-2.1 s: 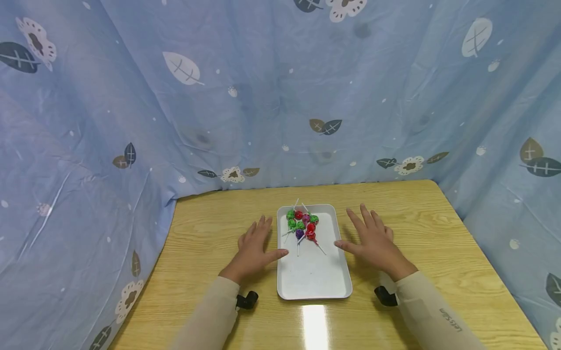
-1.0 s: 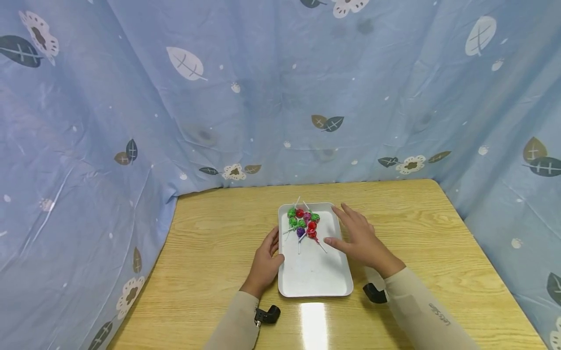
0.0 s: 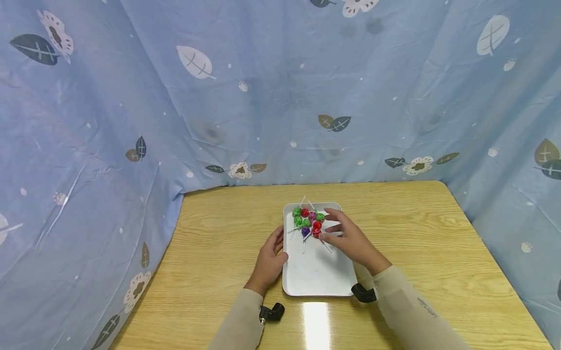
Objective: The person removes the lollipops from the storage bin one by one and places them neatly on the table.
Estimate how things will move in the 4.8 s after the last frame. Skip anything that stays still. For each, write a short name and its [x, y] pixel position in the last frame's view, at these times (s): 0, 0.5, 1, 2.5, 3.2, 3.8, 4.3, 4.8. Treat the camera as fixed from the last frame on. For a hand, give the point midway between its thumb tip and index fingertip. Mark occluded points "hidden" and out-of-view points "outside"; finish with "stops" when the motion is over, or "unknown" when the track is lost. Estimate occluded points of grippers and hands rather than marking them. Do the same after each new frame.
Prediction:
red lollipop: [316, 233] [316, 233] [317, 233] [324, 229] [339, 220] [359, 214] [368, 213] [372, 212]
right hand: [323, 223] [317, 229] [316, 236] [323, 231] [339, 221] [360, 214] [368, 212] [374, 212]

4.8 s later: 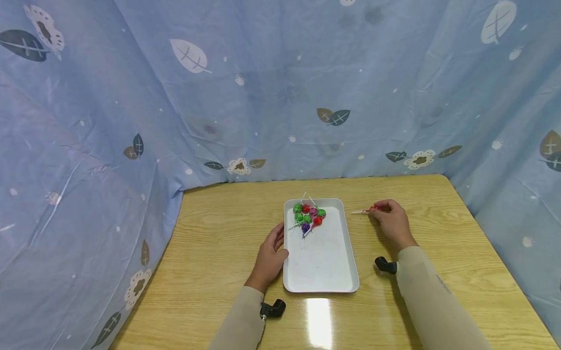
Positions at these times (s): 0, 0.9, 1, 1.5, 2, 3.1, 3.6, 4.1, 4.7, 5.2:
right hand: [375, 207] [376, 205] [377, 205] [377, 205] [379, 204] [367, 195] [352, 197] [334, 203] [320, 215] [316, 221]

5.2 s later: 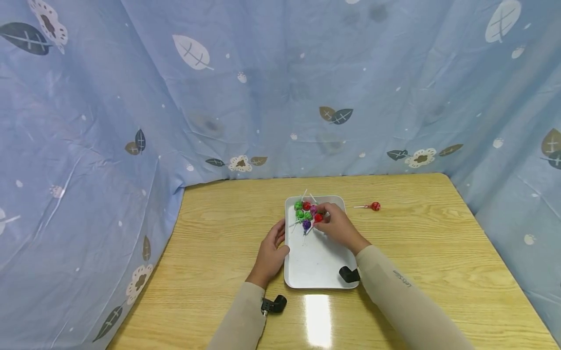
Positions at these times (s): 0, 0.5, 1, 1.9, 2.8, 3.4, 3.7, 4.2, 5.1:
red lollipop: [318, 218] [316, 221] [316, 220] [321, 210] [332, 209] [345, 208] [351, 209] [360, 209] [374, 214]
right hand: [317, 218] [317, 223] [317, 223] [322, 212] [333, 211] [347, 210] [353, 210] [362, 211] [376, 214]

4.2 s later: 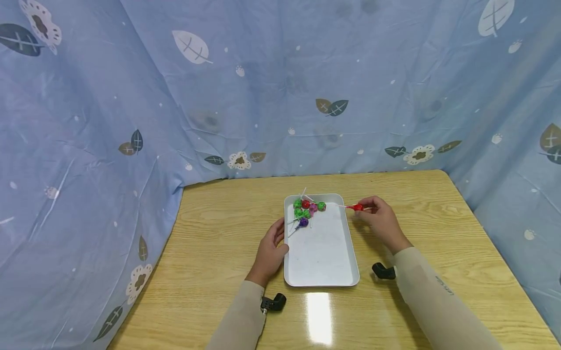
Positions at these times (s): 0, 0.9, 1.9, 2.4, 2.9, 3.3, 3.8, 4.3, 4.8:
red lollipop: [358, 207] [372, 212] stops
right hand: [360, 208] [375, 212] [379, 211] stops

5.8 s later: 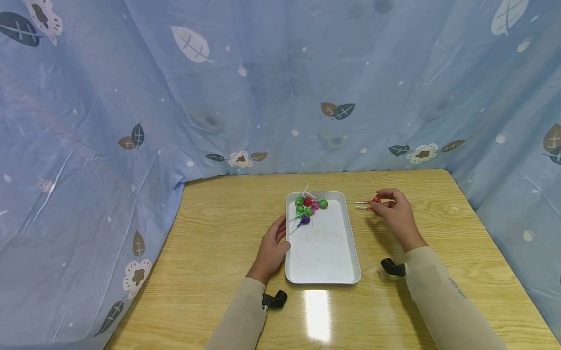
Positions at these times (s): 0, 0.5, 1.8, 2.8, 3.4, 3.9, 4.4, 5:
right hand: [378, 198] [365, 198] [319, 209] [310, 220] [307, 224] [307, 230] [308, 228] [311, 223]

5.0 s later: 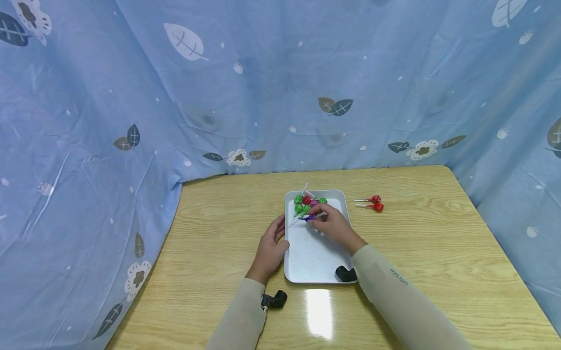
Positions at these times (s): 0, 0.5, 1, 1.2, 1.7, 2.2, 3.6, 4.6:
purple lollipop: [309, 218] [311, 216] [317, 210] [319, 210] [325, 211] [331, 211] [363, 211] [380, 216]
right hand: [311, 219] [310, 218] [317, 212] [319, 212] [327, 213] [333, 213] [365, 212] [383, 216]

